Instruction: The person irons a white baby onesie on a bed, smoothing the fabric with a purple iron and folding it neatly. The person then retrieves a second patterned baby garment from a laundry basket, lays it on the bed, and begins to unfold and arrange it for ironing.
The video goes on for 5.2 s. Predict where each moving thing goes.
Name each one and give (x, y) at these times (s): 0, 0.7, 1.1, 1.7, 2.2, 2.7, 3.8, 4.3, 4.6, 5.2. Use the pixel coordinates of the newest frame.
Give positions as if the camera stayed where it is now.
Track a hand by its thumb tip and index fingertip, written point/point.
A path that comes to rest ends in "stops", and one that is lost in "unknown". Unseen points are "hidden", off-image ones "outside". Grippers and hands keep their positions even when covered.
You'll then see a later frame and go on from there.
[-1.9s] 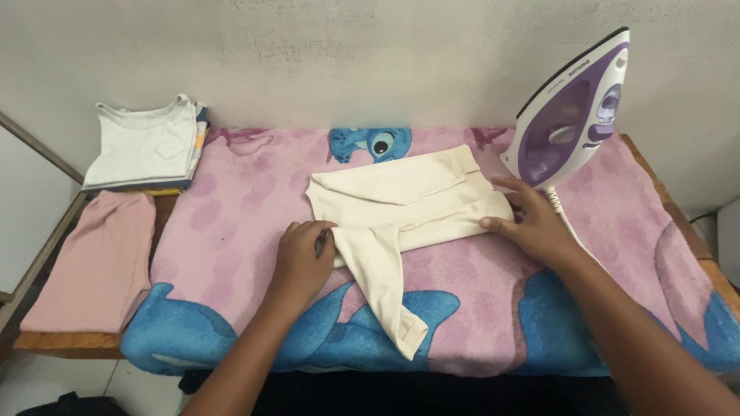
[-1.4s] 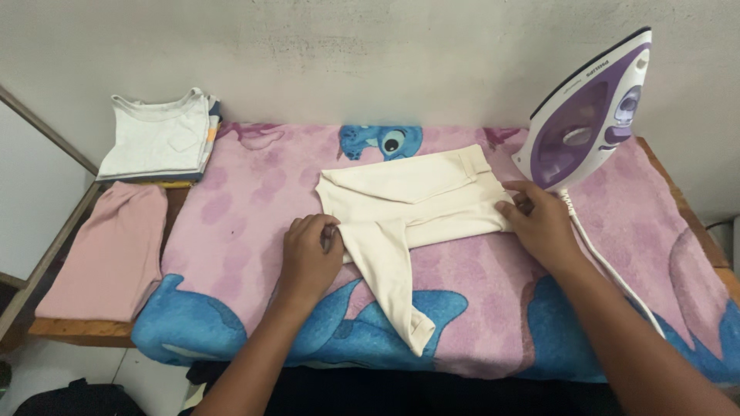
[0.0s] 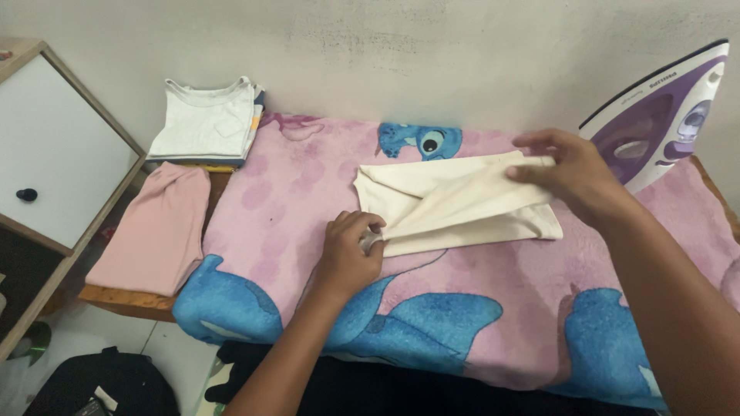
cream baby top with black buttons: (453, 205) (439, 209) (422, 209) (446, 206) (452, 205) (482, 203) (542, 175) (513, 194) (520, 181) (476, 217)
left hand: (380, 242)/(382, 230) (362, 250)/(367, 244) (432, 235)/(420, 201) (436, 225)/(424, 177) (398, 214)/(368, 186) (399, 238)/(373, 214) (515, 212)/(492, 173) (466, 172)/(453, 161) (461, 172)/(449, 168) (459, 215)/(427, 178)
right hand: (511, 173)/(519, 144) (514, 210)/(520, 179) (438, 229)/(438, 196) (481, 218)/(490, 186) (477, 213)/(491, 177) (398, 211)/(407, 187) (560, 182)/(563, 166) (521, 234)/(547, 223) (545, 200)/(582, 176) (473, 203)/(494, 174)

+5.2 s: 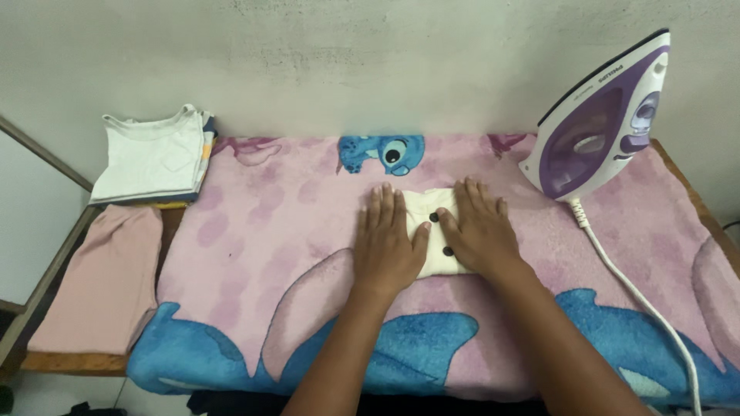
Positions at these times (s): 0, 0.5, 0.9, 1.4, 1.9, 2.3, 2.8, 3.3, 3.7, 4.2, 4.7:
cream baby top with black buttons: (432, 232) (440, 232) (436, 233) (412, 242) (403, 245) (406, 243) (409, 249) (350, 285) (350, 285) (350, 285) (376, 259)
purple and white iron: (601, 124) (601, 124) (573, 125) (497, 243) (494, 252) (485, 240) (511, 243) (448, 235) (405, 244) (396, 261) (422, 278)
left hand: (427, 226)/(393, 191) (471, 230)/(431, 184) (486, 256)/(463, 210) (413, 238)/(385, 206) (416, 244)/(393, 211) (427, 247)/(395, 212) (433, 256)/(398, 214) (358, 253)/(360, 249) (350, 252)/(355, 251) (351, 253)/(357, 250) (341, 245)/(344, 246)
right hand: (440, 212)/(459, 181) (550, 193)/(615, 184) (558, 137)/(580, 136) (462, 198)/(506, 214) (465, 207)/(503, 222) (460, 197)/(494, 213) (484, 194)/(522, 213) (420, 187)/(463, 194) (379, 196)/(413, 206) (368, 214)/(398, 219) (390, 238)/(430, 232)

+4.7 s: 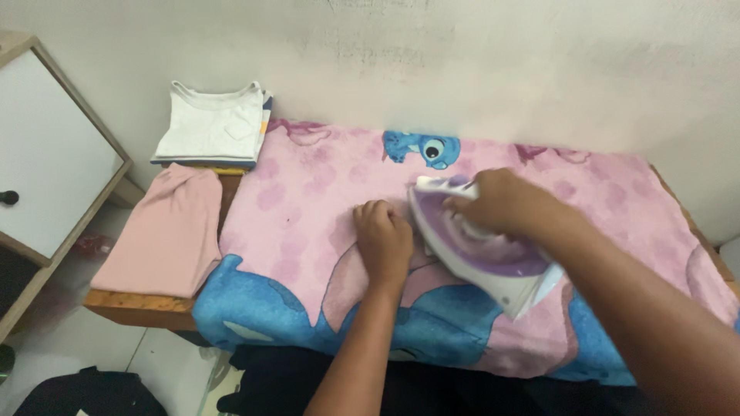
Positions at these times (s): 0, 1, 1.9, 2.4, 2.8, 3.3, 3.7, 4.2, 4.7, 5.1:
cream baby top with black buttons: (460, 211) (473, 194) (461, 207) (260, 162) (131, 74) (167, 84) (189, 80) hidden hidden hidden
purple and white iron: (483, 240) (649, 115) outside stops
left hand: (392, 212)/(395, 214) (513, 212)/(486, 173) (415, 191)/(393, 176) (232, 144)/(205, 116) (96, 62)/(76, 36) (146, 77)/(115, 63) (334, 131)/(314, 105) (673, 218)/(654, 190) outside outside
right hand: (449, 206)/(482, 207) (613, 152)/(642, 143) (478, 191)/(498, 176) (301, 151)/(321, 122) (191, 75)/(207, 57) (208, 103)/(216, 80) (334, 156)/(335, 143) (655, 224)/(650, 203) outside outside

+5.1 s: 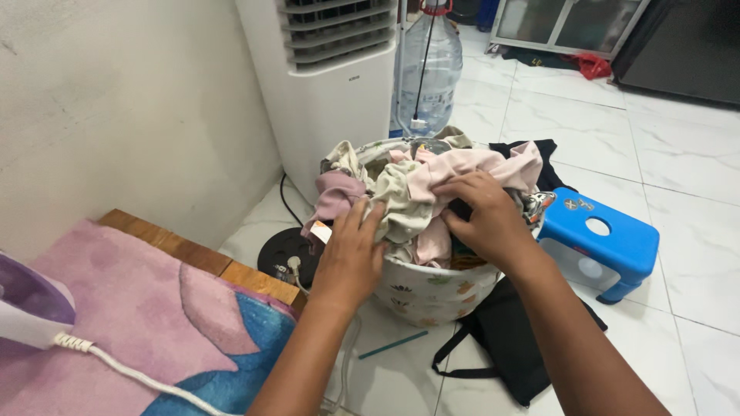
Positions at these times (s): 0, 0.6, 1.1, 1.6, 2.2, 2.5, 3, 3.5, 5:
white baby garment with green pattern: (399, 200) (391, 197) (394, 205) (396, 201) (379, 206) (382, 207) (400, 208) (412, 157) outside
pale pink garment: (474, 168) (434, 179) (413, 164) (451, 183) (456, 173) (454, 169) (449, 163) (492, 170) hidden
left hand: (382, 247)/(379, 210) (380, 223)/(375, 189) (430, 222)/(368, 157) (410, 236)/(383, 182) (412, 264)/(399, 257) (403, 280)/(406, 269) (375, 244)/(371, 221) (380, 136)/(380, 122) outside
right hand: (445, 213)/(438, 194) (443, 170)/(443, 158) (422, 141)/(412, 116) (495, 170)/(497, 157) (441, 224)/(434, 197) (421, 215)/(411, 191) (448, 197)/(441, 175) (392, 216)/(402, 157) outside

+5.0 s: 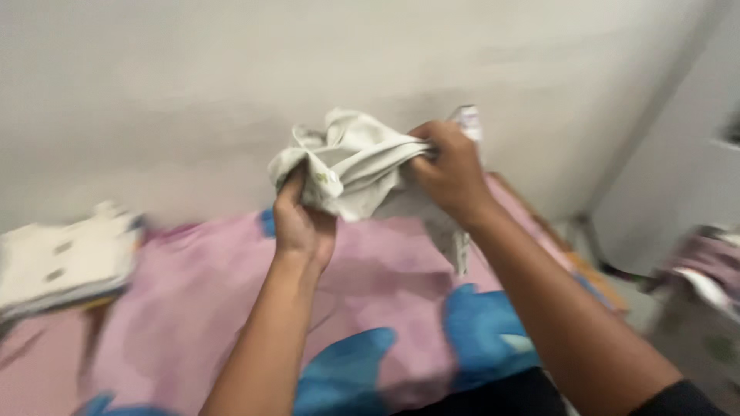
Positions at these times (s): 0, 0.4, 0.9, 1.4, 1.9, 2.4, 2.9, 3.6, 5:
white baby garment with green pattern: (358, 168) (309, 253) (306, 253) (322, 256) (328, 263) (326, 265) (313, 272) (330, 266) (335, 267)
left hand: (298, 164)/(316, 145) (242, 262)/(241, 257) (220, 272)/(219, 266) (263, 294)/(258, 298) (277, 275)/(236, 260) (236, 282)/(237, 266) (210, 253)/(205, 252) (322, 282)/(320, 280) (341, 267)/(334, 266)
right hand: (415, 157)/(410, 143) (374, 245)/(393, 226) (385, 228)/(395, 225) (405, 263)/(409, 259) (369, 263)/(371, 244) (402, 242)/(404, 234) (376, 242)/(381, 226) (357, 267)/(362, 254) (356, 269)/(362, 265)

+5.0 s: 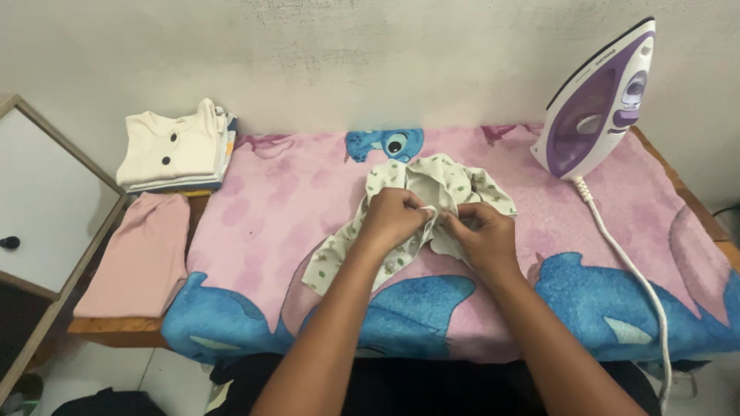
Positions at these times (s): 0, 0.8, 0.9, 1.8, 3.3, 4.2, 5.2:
left hand: (429, 211)/(420, 209) (434, 204)/(435, 205) (435, 203)/(437, 205) (431, 223)/(432, 220) (433, 221)/(432, 218) (430, 216)/(435, 209) (437, 208)/(439, 201)
right hand: (445, 217)/(450, 213) (444, 213)/(448, 210) (443, 215)/(447, 211) (439, 227)/(443, 222) (434, 227)/(445, 216) (440, 224)/(445, 214) (447, 213)/(450, 207)

